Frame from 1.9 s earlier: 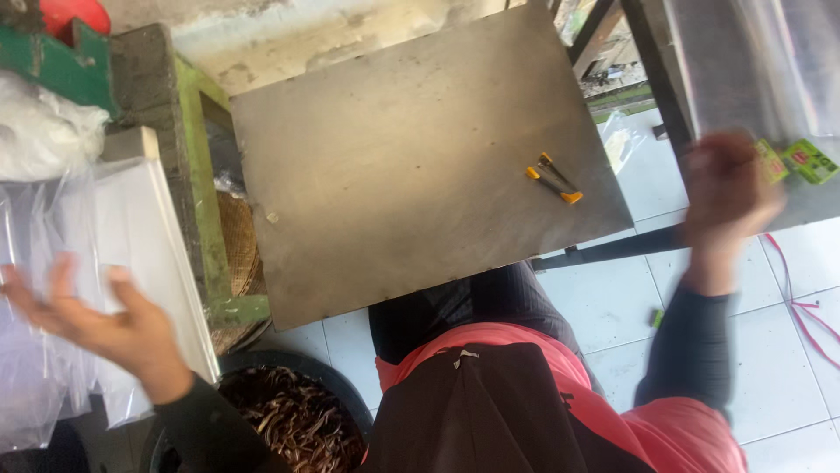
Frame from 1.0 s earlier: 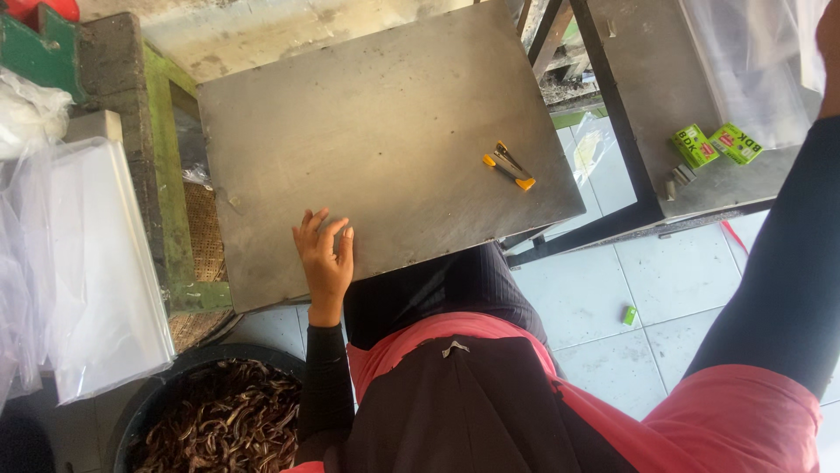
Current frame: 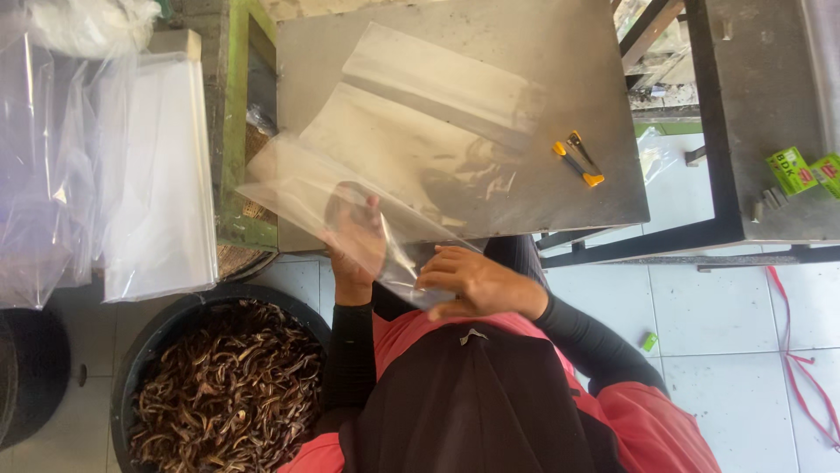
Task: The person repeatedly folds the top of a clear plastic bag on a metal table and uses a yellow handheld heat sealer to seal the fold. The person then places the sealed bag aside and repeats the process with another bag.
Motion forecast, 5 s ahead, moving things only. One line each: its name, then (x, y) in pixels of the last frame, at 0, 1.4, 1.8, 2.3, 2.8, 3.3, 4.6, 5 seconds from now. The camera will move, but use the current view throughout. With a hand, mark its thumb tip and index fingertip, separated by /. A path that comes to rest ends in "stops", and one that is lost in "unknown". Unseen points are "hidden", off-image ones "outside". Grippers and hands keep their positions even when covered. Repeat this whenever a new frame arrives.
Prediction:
clear plastic bag: (394, 164) outside (439, 113) (379, 177) (386, 159) (495, 163) (541, 196) (537, 213)
left hand: (342, 225)/(330, 193) (348, 145)/(334, 117) (385, 206)/(394, 202) (414, 259)/(408, 244) (449, 194)/(451, 165) (542, 212)/(519, 210) (520, 381)/(514, 384) (516, 412)/(517, 410)
right hand: (437, 309)/(424, 279) (504, 119)/(499, 83) (428, 225)/(428, 220) (418, 279)/(416, 251) (486, 213)/(481, 206) (549, 162)/(531, 130) (441, 42)/(440, 14) (407, 17)/outside

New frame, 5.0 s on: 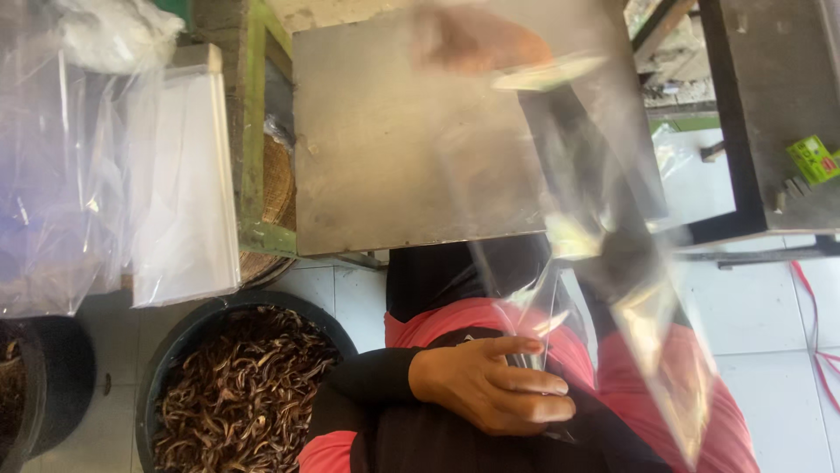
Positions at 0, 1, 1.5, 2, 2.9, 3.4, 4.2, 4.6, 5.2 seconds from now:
clear plastic bag: (564, 217) (460, 198) (484, 159) (474, 138) (492, 171) (483, 173) (482, 156) (475, 155) (465, 154)
left hand: (545, 418)/(546, 415) (475, 216)/(458, 193) (403, 156)/(366, 123) (376, 164)/(375, 138) (477, 306)/(491, 284) (349, 320)/(360, 319) (468, 153)/(452, 111) (403, 102)/(367, 71) (362, 83)/(355, 85)
right hand: (431, 28)/(434, 4) (391, 36)/(401, 21) (521, 76)/(533, 38) (501, 155)/(529, 109) (521, 251)/(539, 210) (561, 359)/(529, 323) (489, 132)/(509, 96) (523, 82)/(557, 43) (542, 65)/(557, 63)

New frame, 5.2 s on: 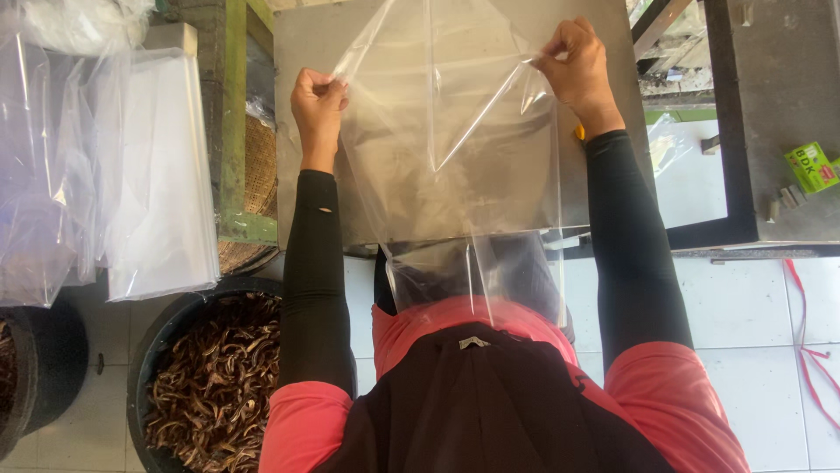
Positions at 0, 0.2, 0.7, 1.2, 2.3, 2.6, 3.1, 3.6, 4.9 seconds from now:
clear plastic bag: (453, 151) (448, 147) (441, 150) (418, 144) (352, 114) (362, 129) (381, 159) (444, 133) (439, 117)
left hand: (342, 75)/(335, 78) (331, 71)/(331, 64) (303, 70)/(299, 60) (252, 74)/(231, 57) (264, 198)/(255, 199) (297, 234)/(285, 228) (349, 261)/(354, 259) (345, 256)/(340, 241) (382, 172)/(367, 174)
right hand: (534, 55)/(550, 53) (536, 41)/(542, 44) (560, 40)/(550, 35) (556, 27)/(560, 24) (469, 67)/(490, 29) (542, 141)/(563, 127) (550, 106)/(550, 108) (552, 22)/outside (513, 139)/(515, 135)

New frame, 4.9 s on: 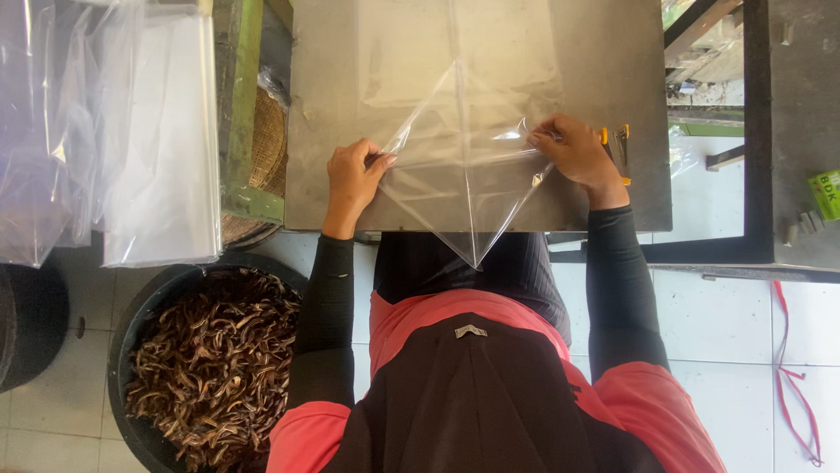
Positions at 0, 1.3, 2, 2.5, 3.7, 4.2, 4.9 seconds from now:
left hand: (397, 156)/(382, 156) (442, 69)/(433, 84) (373, 142)/(363, 145) (368, 152)/(356, 149) (475, 251)/(476, 201) (470, 193)/(464, 162) (377, 153)/(339, 113)
right hand: (533, 137)/(536, 134) (541, 151)/(551, 149) (551, 137)/(557, 136) (546, 144)/(555, 142) (441, 115)/(445, 71) (456, 69)/(468, 21) (531, 161)/(557, 117)

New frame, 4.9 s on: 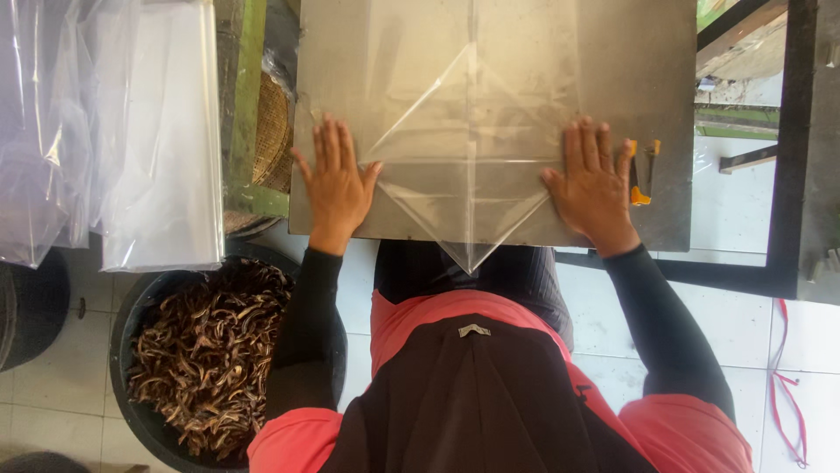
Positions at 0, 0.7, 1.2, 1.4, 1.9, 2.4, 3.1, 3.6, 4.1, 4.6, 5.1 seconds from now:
clear plastic bag: (472, 105) (476, 115) (479, 117) (482, 115) (485, 93) (486, 95) (493, 84) (497, 83) (485, 97) stops
left hand: (381, 163)/(342, 120) (464, 251)/(474, 234) (463, 248)/(467, 224) (462, 217)/(454, 191) (464, 219)/(451, 188) (456, 208)/(451, 189) (462, 207)/(449, 183) (465, 207)/(470, 198) (485, 218)/(470, 186) (485, 231)/(478, 195) (484, 228)/(480, 195)
right hand: (543, 175)/(573, 129) (491, 252)/(476, 220) (496, 222)/(505, 223) (501, 218)/(509, 218) (499, 215)/(514, 213) (507, 211)/(508, 206) (516, 213)/(517, 213) (517, 210)/(517, 209) (508, 217)/(509, 215) (511, 225)/(509, 221) (514, 220)/(514, 214)

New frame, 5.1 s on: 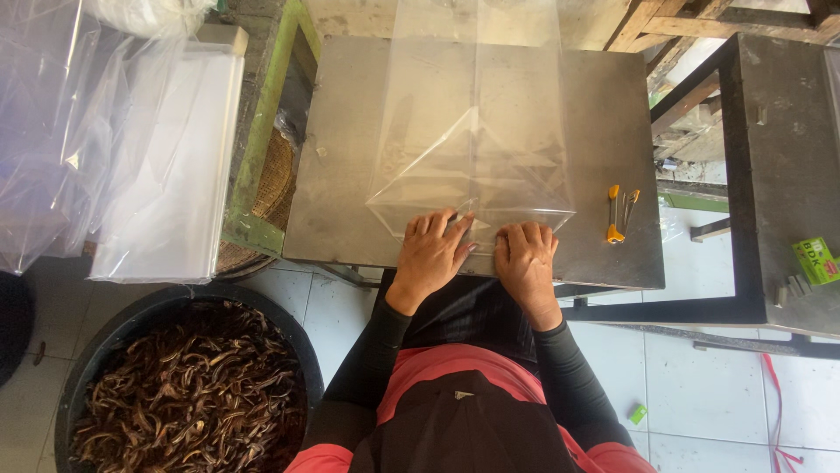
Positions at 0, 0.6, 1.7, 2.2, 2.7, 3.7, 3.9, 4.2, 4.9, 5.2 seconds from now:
clear plastic bag: (474, 129) (472, 123) (474, 124) (474, 121) (470, 120) (471, 125) (458, 128) (457, 132) (455, 144) (456, 143)
left hand: (474, 246)/(469, 215) (470, 246)/(466, 211) (497, 239)/(482, 192) (471, 142)/(496, 139) (435, 135)/(481, 147) (454, 169)/(462, 181) (436, 181)/(445, 187) (398, 173)/(428, 185) (455, 212)/(437, 191) (456, 217)/(446, 188)
right hand: (501, 239)/(501, 233) (467, 270)/(489, 223) (483, 280)/(504, 230) (482, 280)/(502, 229) (488, 112)/(481, 114) (491, 197)/(493, 192) (479, 210)/(482, 205) (465, 220)/(467, 213) (472, 209)/(487, 196) (474, 207)/(495, 188)

